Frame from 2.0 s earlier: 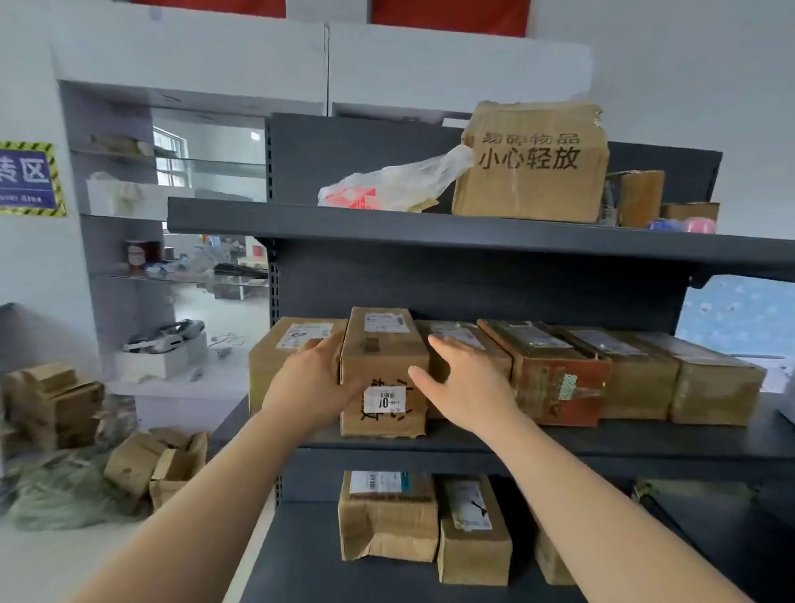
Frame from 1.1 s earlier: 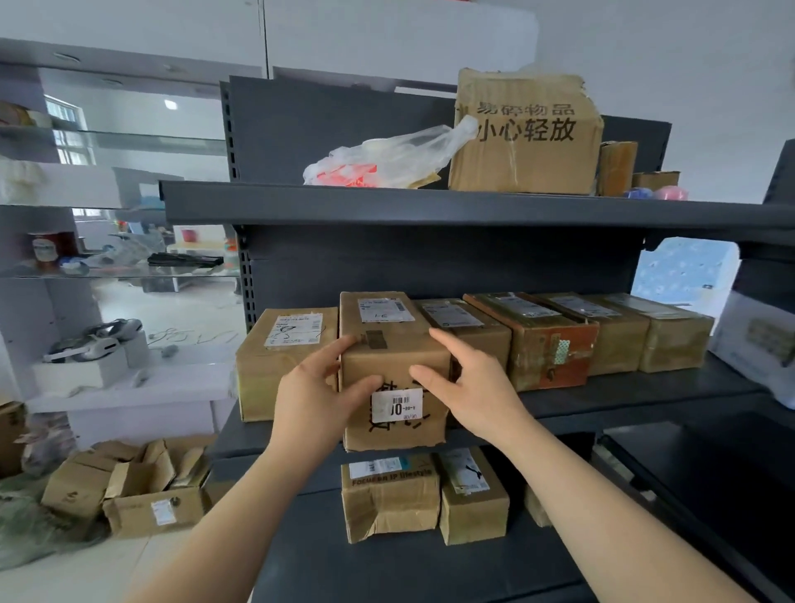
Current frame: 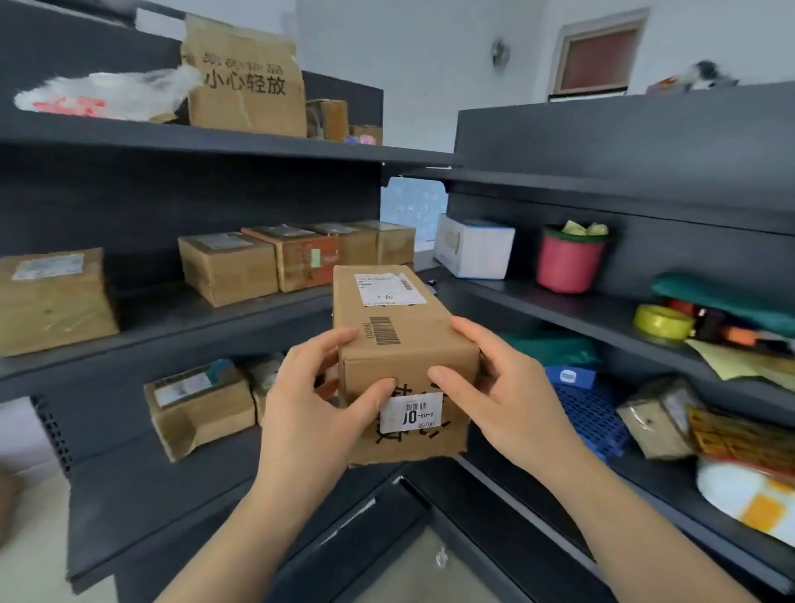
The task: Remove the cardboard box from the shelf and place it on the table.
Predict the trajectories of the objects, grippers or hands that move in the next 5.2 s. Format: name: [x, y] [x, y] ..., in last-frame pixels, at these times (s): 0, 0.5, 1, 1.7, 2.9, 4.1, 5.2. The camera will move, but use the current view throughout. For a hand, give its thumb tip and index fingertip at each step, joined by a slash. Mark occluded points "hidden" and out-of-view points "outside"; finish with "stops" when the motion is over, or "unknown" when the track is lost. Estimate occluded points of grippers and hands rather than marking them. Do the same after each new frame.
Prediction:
long cardboard box with barcode and black characters: [400, 361] outside outside hidden hidden hidden hidden
left hand: [393, 387]/[362, 328] [775, 532]/[736, 450] outside unknown
right hand: [435, 373]/[449, 313] outside outside unknown

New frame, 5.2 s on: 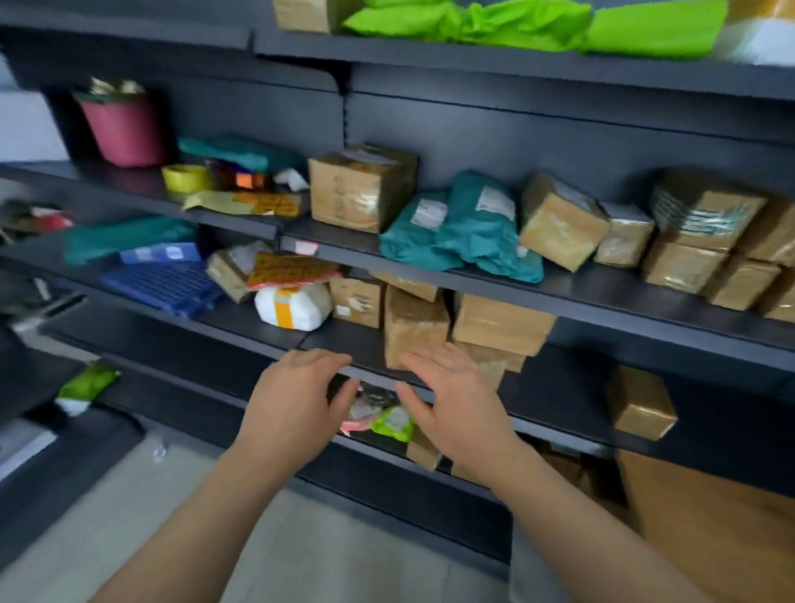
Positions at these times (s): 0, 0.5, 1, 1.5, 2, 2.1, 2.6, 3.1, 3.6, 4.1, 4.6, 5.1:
cardboard box with scribbled 8 on label: hidden hidden outside outside outside outside outside outside outside outside [135, 312] [420, 361]
left hand: [353, 386]/[347, 362] outside outside outside unknown
right hand: [401, 385]/[403, 358] outside outside outside outside outside outside outside outside outside [25, 333]/[122, 276] [334, 365]/[424, 337]

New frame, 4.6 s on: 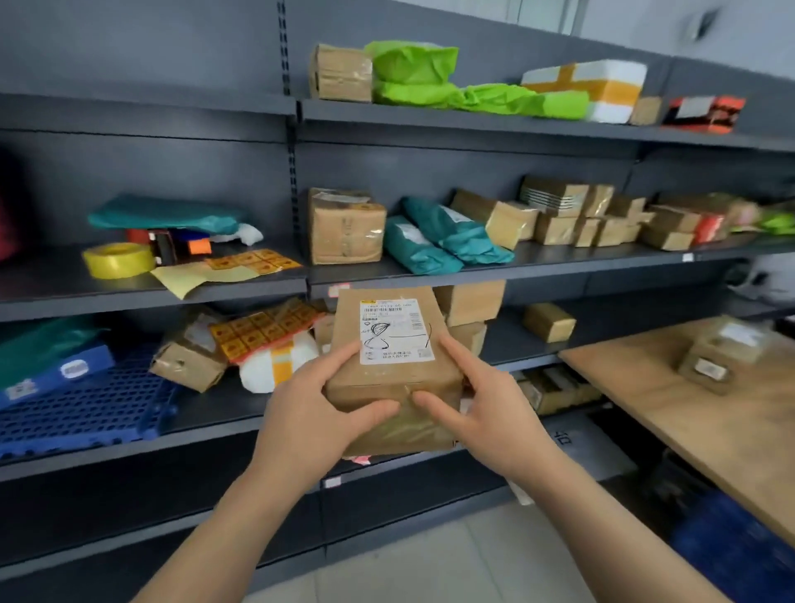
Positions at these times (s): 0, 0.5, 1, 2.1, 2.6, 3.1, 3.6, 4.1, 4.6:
cardboard box with scribbled 8 on label: [394, 367] [563, 315] [702, 348] outside outside [782, 397] [782, 397] [782, 397] hidden
left hand: [397, 409]/[366, 334] [558, 325]/[549, 275] [704, 342]/[697, 305] outside [793, 381]/outside outside/[791, 343] [758, 332]/[743, 321] [614, 335]/[595, 318] [412, 383]/[390, 358]
right hand: [416, 398]/[436, 322] [575, 323]/[611, 285] [725, 343]/[766, 319] outside outside outside [776, 342]/[774, 330] [631, 326]/[616, 303] [433, 359]/[411, 332]

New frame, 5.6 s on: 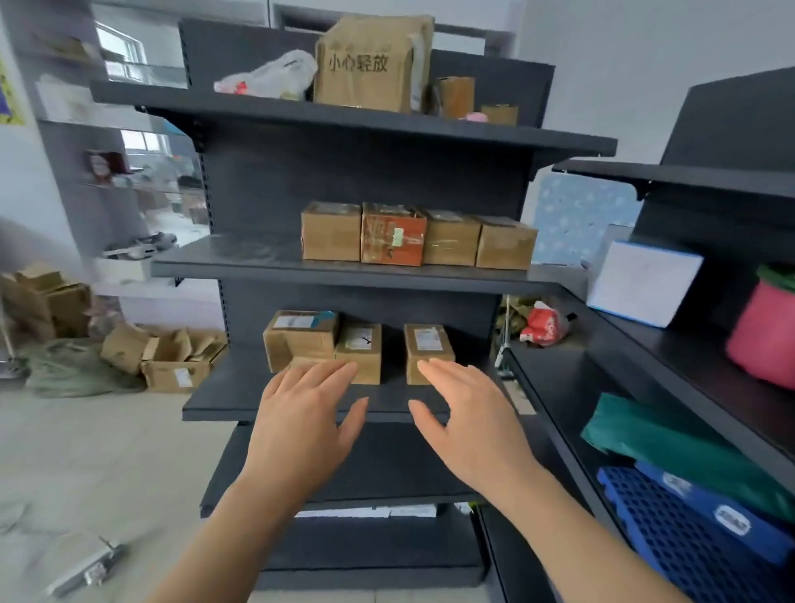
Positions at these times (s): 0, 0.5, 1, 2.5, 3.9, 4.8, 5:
taped brown cardboard box with white label: [332, 231] [332, 231] [332, 231] [281, 208] hidden hidden hidden
left hand: [361, 409]/[353, 372] [293, 252]/[290, 230] [315, 226]/[315, 204] [258, 230]/[262, 193] unknown
right hand: [412, 400]/[418, 359] [339, 249]/[349, 228] [339, 221]/[350, 205] [292, 227]/[308, 200] unknown

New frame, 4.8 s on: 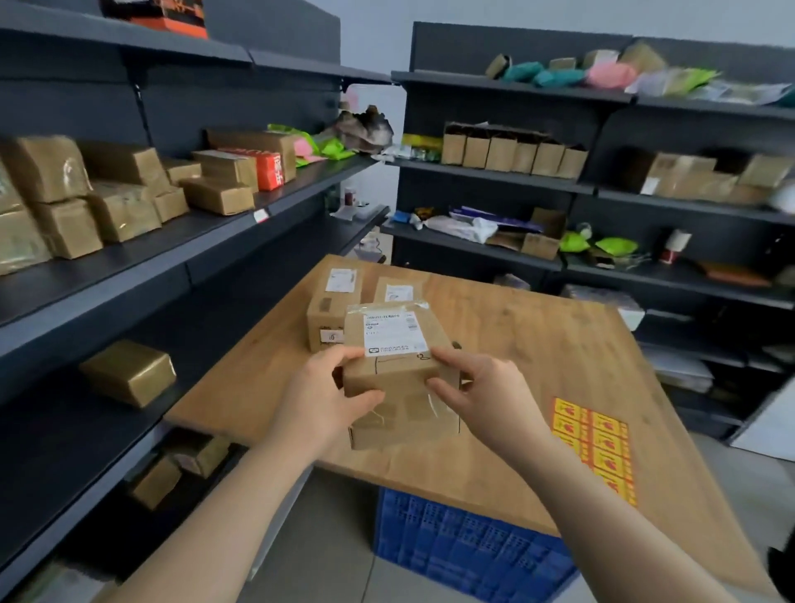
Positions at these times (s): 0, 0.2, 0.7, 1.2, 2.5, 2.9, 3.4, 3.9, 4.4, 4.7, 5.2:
taped brown cardboard box with white label: [399, 373] [433, 337] [458, 300] [446, 308] [446, 316] stops
left hand: [383, 395]/[367, 347] [423, 353]/[409, 316] [450, 304]/[441, 283] [440, 320]/[432, 302] [285, 331]/[265, 318] outside unknown
right hand: [429, 380]/[431, 342] [462, 343]/[459, 320] [475, 303]/[476, 289] [460, 324]/[460, 310] [312, 324]/[301, 304] outside unknown

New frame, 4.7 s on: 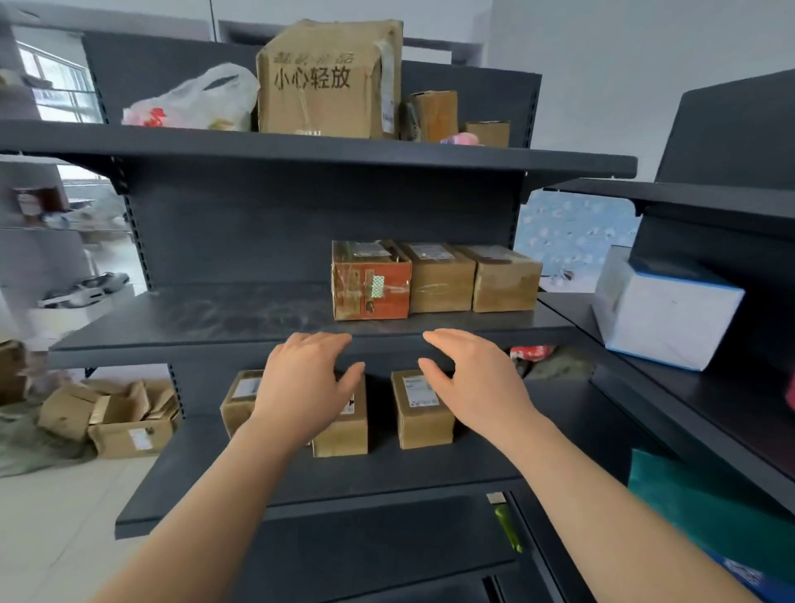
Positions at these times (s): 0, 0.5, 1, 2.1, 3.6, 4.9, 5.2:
orange and brown cardboard box: [370, 280] [370, 280] [368, 279] [415, 387] hidden hidden hidden
left hand: [360, 362]/[348, 332] [360, 281]/[339, 250] [363, 283]/[341, 249] [382, 421]/[382, 333] unknown
right hand: [424, 357]/[424, 329] [398, 274]/[405, 249] [383, 277]/[393, 250] [427, 425]/[473, 363] unknown

